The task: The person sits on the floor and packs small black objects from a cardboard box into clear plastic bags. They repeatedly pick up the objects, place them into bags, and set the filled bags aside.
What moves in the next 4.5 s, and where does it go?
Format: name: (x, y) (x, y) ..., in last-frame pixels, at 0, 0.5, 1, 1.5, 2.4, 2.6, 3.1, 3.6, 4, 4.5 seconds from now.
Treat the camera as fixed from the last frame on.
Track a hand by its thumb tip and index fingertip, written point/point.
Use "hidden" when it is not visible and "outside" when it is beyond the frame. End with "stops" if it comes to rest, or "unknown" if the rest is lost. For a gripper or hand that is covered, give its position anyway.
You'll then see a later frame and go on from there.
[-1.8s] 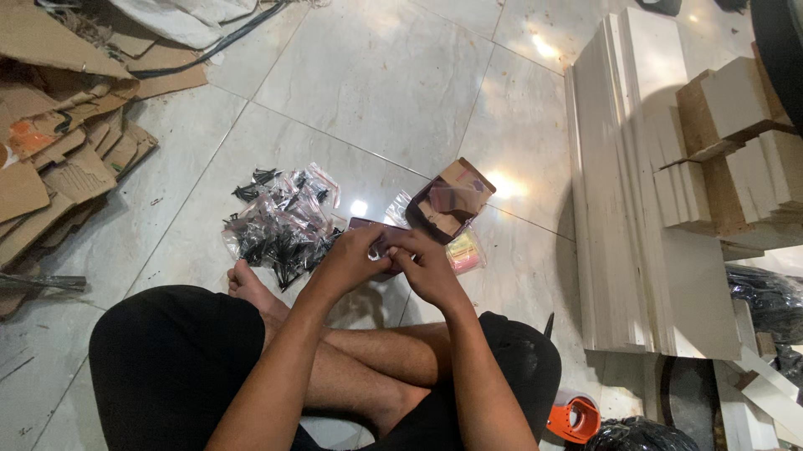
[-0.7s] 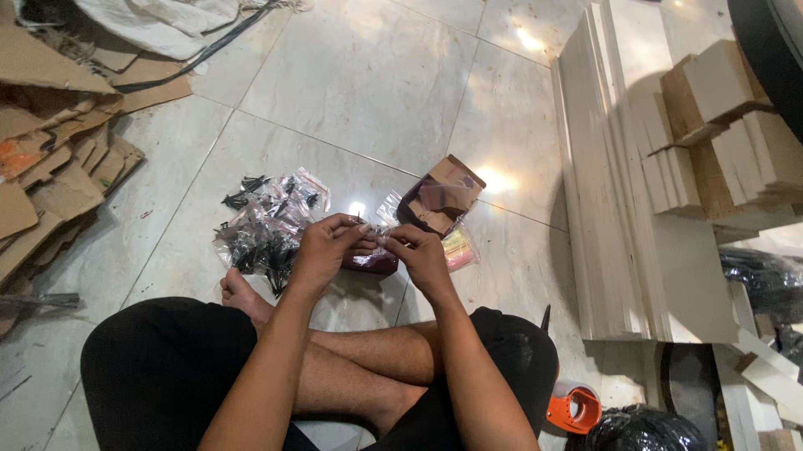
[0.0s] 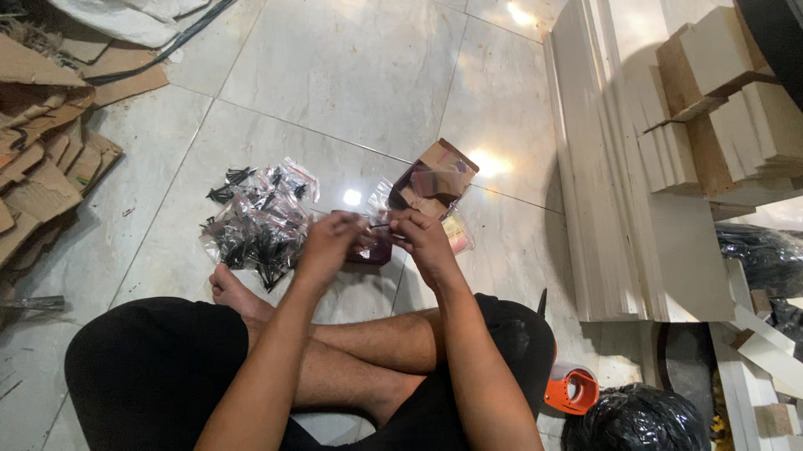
purple cardboard box of black screws: (370, 249) (357, 237) (352, 249) (342, 249) (355, 260) (348, 260) (360, 259) (361, 266) (389, 239) (354, 244)
small clear plastic bag: (373, 234) (396, 270) (396, 270) (396, 270) (396, 270) (396, 270) (396, 270) (396, 270) (396, 270) hidden
single black screw: (379, 225) (419, 223) (387, 245) hidden hidden hidden (402, 241) (393, 251) hidden hidden
left hand: (365, 221)/(363, 218) (396, 260)/(337, 217) (380, 281)/(362, 215) (376, 276)/(362, 214) (377, 273)/(369, 218) (371, 294)/(373, 226) (377, 288)/(374, 229) (384, 289)/(386, 238) (396, 269)/(387, 210) (380, 273)/(370, 216)
right hand: (387, 221)/(388, 223) (411, 228)/(425, 234) (388, 243)/(389, 237) (379, 237)/(381, 237) (393, 274)/(398, 270) (411, 256)/(413, 255) (409, 247)/(408, 246) (400, 255)/(398, 255) (402, 237)/(396, 232) (366, 236)/(365, 231)

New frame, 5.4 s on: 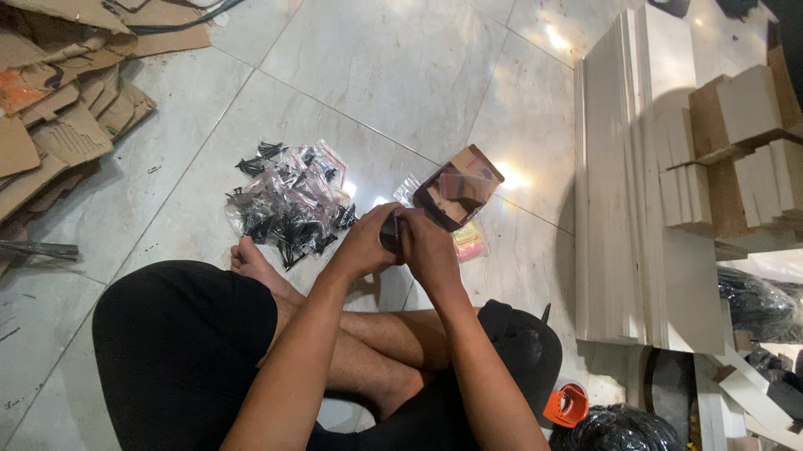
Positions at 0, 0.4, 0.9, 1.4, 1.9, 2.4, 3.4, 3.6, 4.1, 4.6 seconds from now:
purple cardboard box of black screws: (394, 231) (399, 227) (411, 232) (402, 234) (402, 232) (410, 227) (413, 235) (414, 236) (414, 240) (408, 241)
left hand: (406, 259)/(408, 205) (405, 253)/(408, 205) (413, 266)/(413, 207) (410, 262)/(411, 204) (410, 262)/(412, 205) (406, 254)/(411, 206) (405, 257)/(414, 210) (406, 263)/(414, 210) (422, 271)/(424, 211) (420, 270)/(422, 212)
right hand: (405, 230)/(400, 219) (402, 233)/(404, 229) (420, 259)/(421, 258) (412, 232)/(405, 220) (411, 234)/(406, 221) (407, 240)/(410, 237) (410, 268)/(411, 254) (409, 275)/(410, 256) (427, 232)/(424, 224) (418, 233)/(413, 224)

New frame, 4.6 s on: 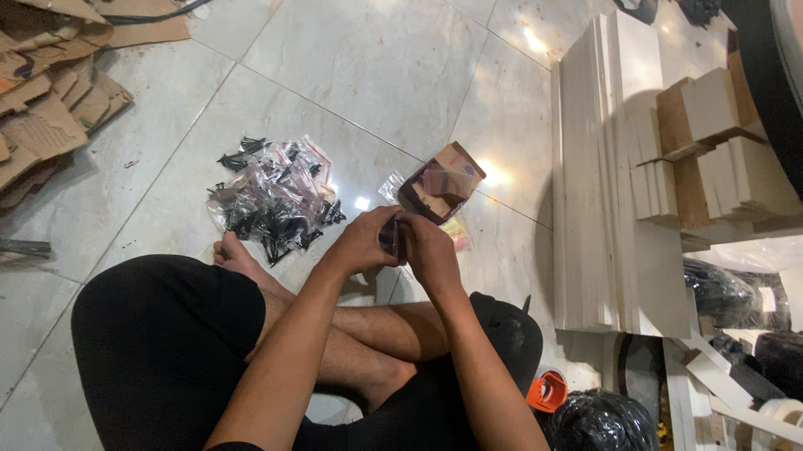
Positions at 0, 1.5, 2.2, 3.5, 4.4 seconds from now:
purple cardboard box of black screws: (394, 237) (359, 244) (383, 249) (407, 237) (383, 247)
single black screw: hidden (410, 233) (422, 246) (430, 231) hidden
left hand: (406, 265)/(408, 208) (379, 219)/(335, 202) (389, 276)/(405, 233) (416, 263)/(409, 215) (387, 264)/(389, 225)
right hand: (404, 229)/(399, 220) (420, 236)/(412, 229) (438, 237)/(425, 235) (437, 236)/(430, 227) (397, 244)/(398, 242)

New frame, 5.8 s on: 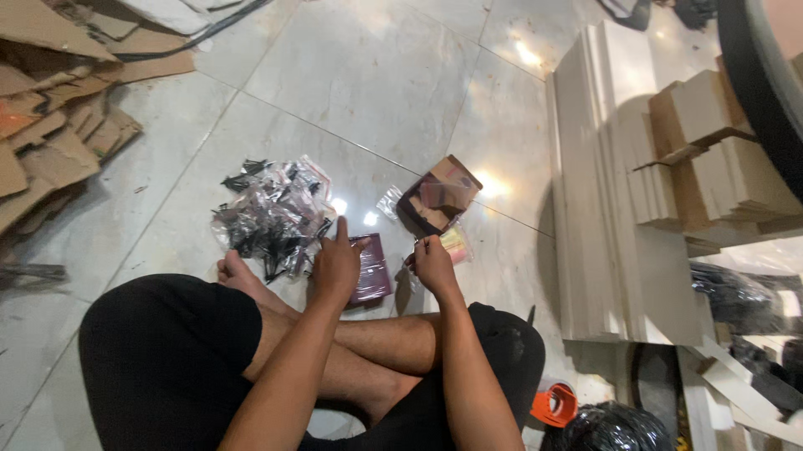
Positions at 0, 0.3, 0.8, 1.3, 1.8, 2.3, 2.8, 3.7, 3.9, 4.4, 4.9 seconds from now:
purple cardboard box of black screws: (365, 268) (371, 248) stops
single black screw: (417, 242) hidden hidden hidden (426, 260) stops
left hand: (367, 237)/(340, 222) (347, 237)/(340, 250) (347, 256)/(341, 260) (343, 261)/(337, 247) (345, 262)/(336, 244) (336, 258)/(334, 229) (337, 256)/(342, 223) (348, 265)/(341, 228) (351, 260)/(339, 223) (355, 214)/(346, 221) (363, 233)/(360, 220)
right hand: (416, 247)/(415, 250) (409, 250)/(400, 243) (389, 269)/(385, 238) (380, 264)/(382, 239) (387, 260)/(386, 243) (380, 266)/(383, 266) (381, 266)/(381, 268) (374, 251)/(375, 243) (388, 230)/(393, 222) (408, 215)/(421, 198) (391, 239)/(385, 238)

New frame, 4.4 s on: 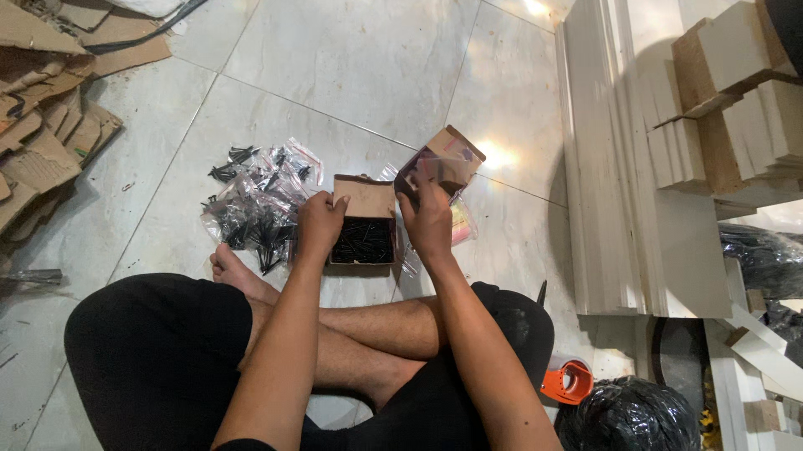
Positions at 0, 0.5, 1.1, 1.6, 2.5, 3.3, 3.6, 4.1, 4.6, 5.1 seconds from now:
small clear plastic bag: (408, 264) (408, 264) (408, 264) (408, 264) (396, 245) (369, 222) (387, 212) (381, 209) (377, 205) (365, 214)
left hand: (345, 197)/(337, 205) (356, 216)/(352, 203) (353, 217)/(347, 189) (358, 214)/(345, 195) (350, 226)/(350, 229) (371, 213)/(366, 212) (372, 212)/(368, 211) (358, 205)/(368, 203) (373, 206)/(358, 199) (359, 213)/(355, 219)
right hand: (399, 195)/(411, 175) (385, 220)/(380, 220) (426, 200)/(422, 187) (429, 240)/(427, 242) (405, 258)/(406, 260) (380, 221)/(385, 200) (384, 215)/(386, 209) (398, 206)/(394, 203) (376, 217)/(384, 216) (376, 219)/(371, 223)

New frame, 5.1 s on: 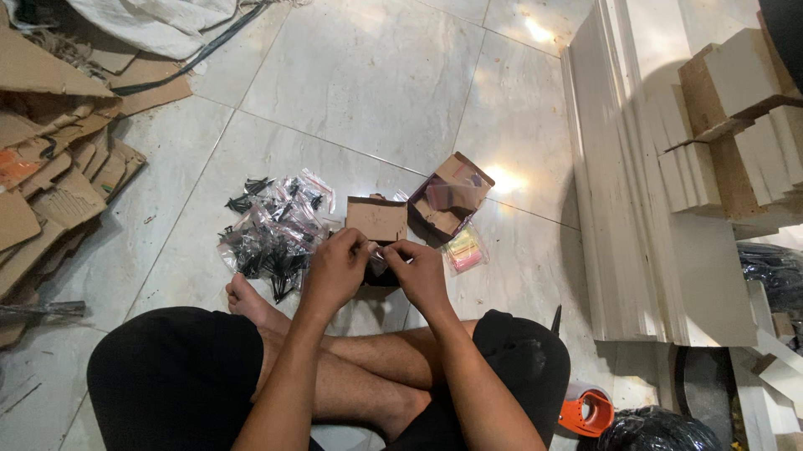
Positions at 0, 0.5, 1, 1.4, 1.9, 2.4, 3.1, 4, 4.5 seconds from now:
small clear plastic bag: (376, 256) (380, 249) (384, 252) (382, 245) (376, 246) (388, 257) (369, 248) (369, 250) (356, 243)
left hand: (371, 245)/(367, 251) (371, 241)/(366, 244) (364, 235)/(364, 239) (360, 229)/(361, 234) (347, 227)/(352, 236) (393, 282)/(394, 218) (383, 250)/(381, 230) (391, 256)/(382, 233) (377, 247)/(368, 223)
right hand: (387, 250)/(382, 254) (389, 252)/(388, 247) (404, 245)/(407, 244) (395, 250)/(398, 244) (395, 250)/(396, 243) (388, 256)/(392, 249) (418, 239)/(413, 218) (402, 242)/(408, 238) (398, 240)/(399, 232)

